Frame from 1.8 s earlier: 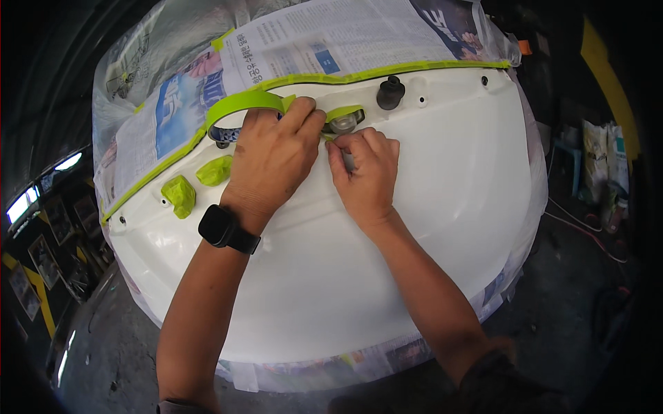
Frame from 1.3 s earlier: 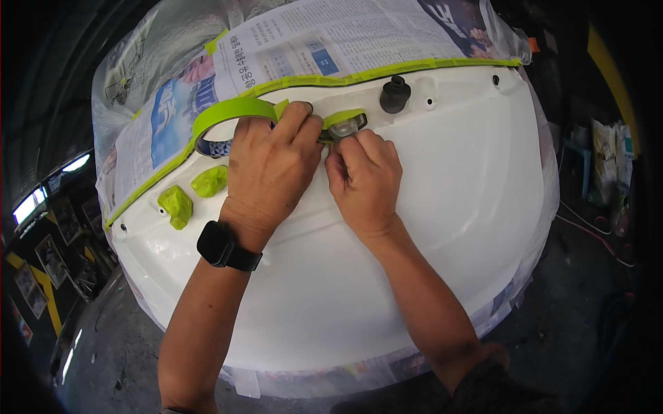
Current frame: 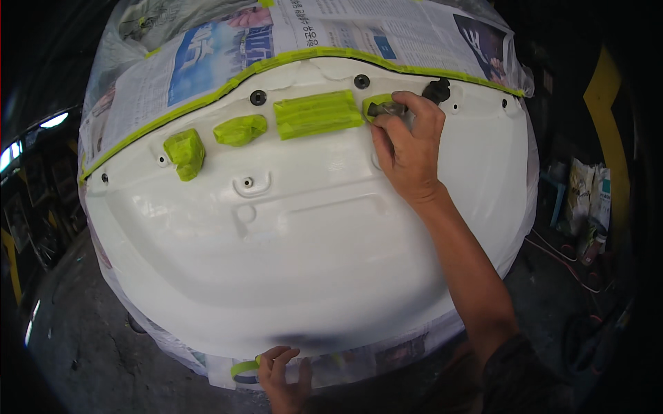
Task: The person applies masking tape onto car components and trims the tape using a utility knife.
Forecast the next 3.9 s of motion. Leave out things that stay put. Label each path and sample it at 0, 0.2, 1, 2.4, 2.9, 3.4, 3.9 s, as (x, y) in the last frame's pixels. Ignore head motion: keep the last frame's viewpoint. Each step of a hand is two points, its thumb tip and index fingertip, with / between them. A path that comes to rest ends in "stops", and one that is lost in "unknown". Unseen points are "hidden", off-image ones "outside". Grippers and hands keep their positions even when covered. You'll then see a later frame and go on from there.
roll of green masking tape: (247, 372) (250, 369) (258, 367) (302, 254) (285, 377) (254, 397) (253, 390)
left hand: (304, 362)/(297, 352) (306, 359)/(301, 350) (305, 360)/(308, 353) (364, 234)/(358, 189) (326, 365)/(319, 345) (288, 388)/(279, 370) (311, 390)/(299, 367)
right hand: (376, 128)/(379, 122) (375, 128)/(380, 126) (380, 126)/(385, 122) (374, 130)/(354, 111) (379, 117)/(361, 99) (359, 120)/(345, 97) (423, 117)/(420, 91)

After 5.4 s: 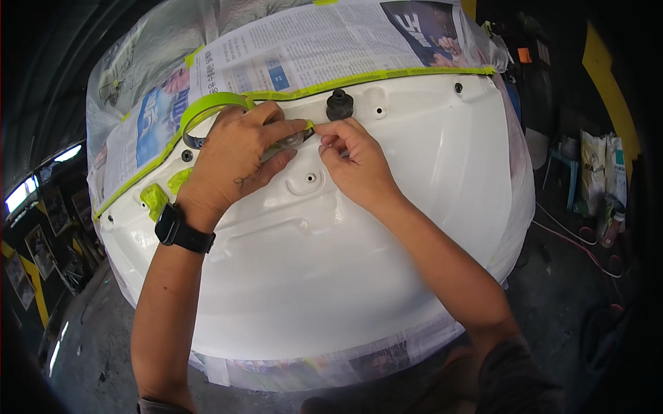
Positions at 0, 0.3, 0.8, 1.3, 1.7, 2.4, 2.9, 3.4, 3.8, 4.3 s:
roll of green masking tape: (215, 120) (218, 110) (232, 88) (148, 162) (288, 336) (309, 372) outside outside outside outside
left hand: (281, 148)/(300, 124) (288, 126)/(296, 117) (294, 116)/(292, 112) (236, 143)/(237, 131) (286, 352)/(275, 305) (307, 385)/(297, 356) outside outside outside/(284, 413) outside/(280, 394)
right hand: (324, 144)/(318, 129) (321, 123)/(318, 134) (314, 127)/(316, 133) (354, 178)/(350, 161) (296, 333)/(293, 322) (323, 361)/(324, 357) (362, 401)/(367, 397) outside outside (345, 375)/(345, 369)

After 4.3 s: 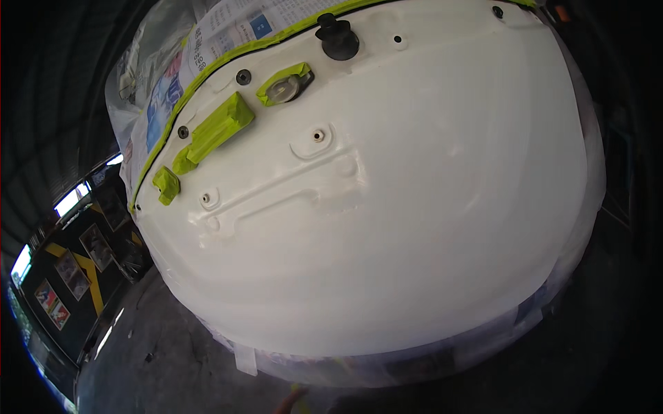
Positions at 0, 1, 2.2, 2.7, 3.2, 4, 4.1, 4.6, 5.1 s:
black utility knife: outside (353, 402) hidden hidden hidden hidden hidden hidden hidden
short strip of green tape: hidden (313, 382) (350, 355) (401, 227) (321, 115) (313, 89) (310, 98) (331, 83) (331, 82)
left hand: outside/(301, 392) outside/(315, 371) (344, 371)/(301, 320) (407, 305)/(309, 186) (331, 119)/(264, 61) (331, 112)/(262, 99) (328, 112)/(276, 104) (344, 110)/(339, 111) (348, 107)/(341, 108)
right hand: (388, 371)/(389, 365) (354, 407)/(358, 398) outside/(539, 413) (449, 191)/(409, 193) (346, 90)/(332, 76) (337, 68)/(331, 67) (339, 71)/(334, 68) (344, 64)/(334, 61) (335, 64)/(329, 62)

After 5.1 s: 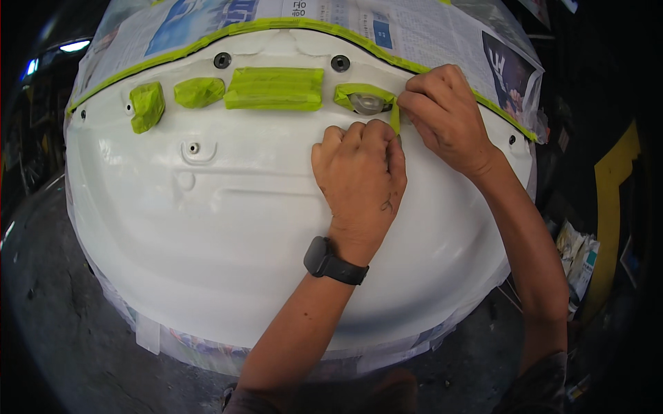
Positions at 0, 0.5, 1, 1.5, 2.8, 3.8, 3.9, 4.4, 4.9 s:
short strip of green tape: (395, 117) (383, 114) (390, 115) (389, 113) (380, 110) stops
left hand: (390, 142)/(388, 141) (382, 136)/(374, 137) (366, 131)/(360, 133) (370, 120)/(357, 132) (347, 121)/(335, 124) (330, 109)/(335, 75) (329, 110)/(333, 77) (307, 102)/(303, 58) (342, 134)/(336, 114)
right hand: (408, 108)/(409, 105) (428, 126)/(433, 98) (401, 140)/(371, 101) (404, 141)/(370, 107) (399, 145)/(372, 112) (404, 152)/(381, 111) (403, 155)/(380, 112) (394, 156)/(378, 115) (373, 122)/(384, 110)

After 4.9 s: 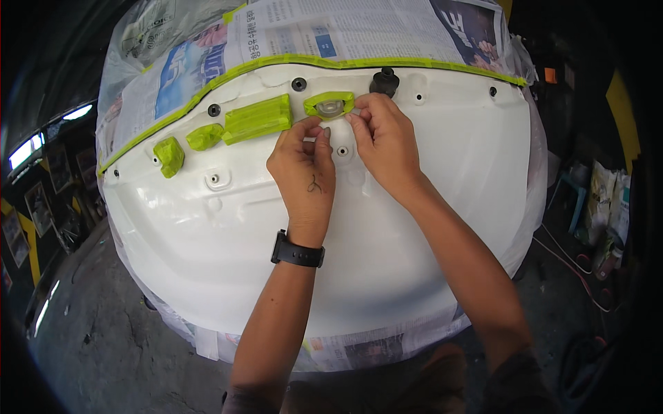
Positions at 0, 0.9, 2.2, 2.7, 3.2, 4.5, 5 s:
roll of green masking tape: hidden hidden hidden outside hidden (344, 332) (347, 329)
left hand: (327, 136)/(318, 121) (334, 124)/(314, 109) (242, 285)/(228, 262) (242, 401)/(242, 397) (309, 383)/(310, 376) (321, 364)/(317, 357) (307, 368)/(303, 360)
right hand: (350, 118)/(356, 105) (356, 126)/(351, 96) (491, 349)/(498, 342) outside outside (324, 342)/(326, 333) (319, 340)/(322, 339)

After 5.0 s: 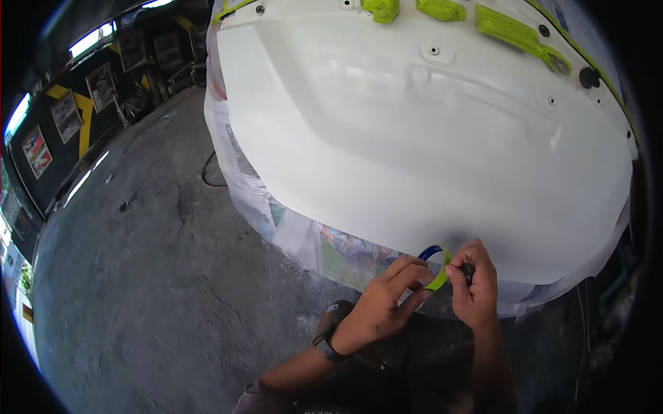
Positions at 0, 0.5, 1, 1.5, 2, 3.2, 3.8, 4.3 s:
roll of green masking tape: (433, 268) (386, 296) (392, 299) (401, 271) outside outside outside (447, 214)
black utility knife: (466, 272) (451, 260) (437, 269) (495, 228) (573, 104) (547, 95) (570, 124) (510, 222)
short strip of green tape: hidden hidden (418, 246) (452, 251) (547, 57) stops
left hand: (423, 294)/(427, 283) (395, 300)/(420, 280) (410, 284)/(415, 222) (425, 279)/(444, 184) (507, 33)/(553, 17) (524, 48)/(530, 50) (521, 38)/(532, 33) (465, 230)/(490, 173)
right hand: (447, 266)/(454, 266) (439, 260)/(447, 241) (442, 274)/(442, 262) (462, 225)/(477, 218) (561, 72)/(559, 66) (538, 96)/(534, 83) (554, 105)/(549, 88) (485, 209)/(491, 210)

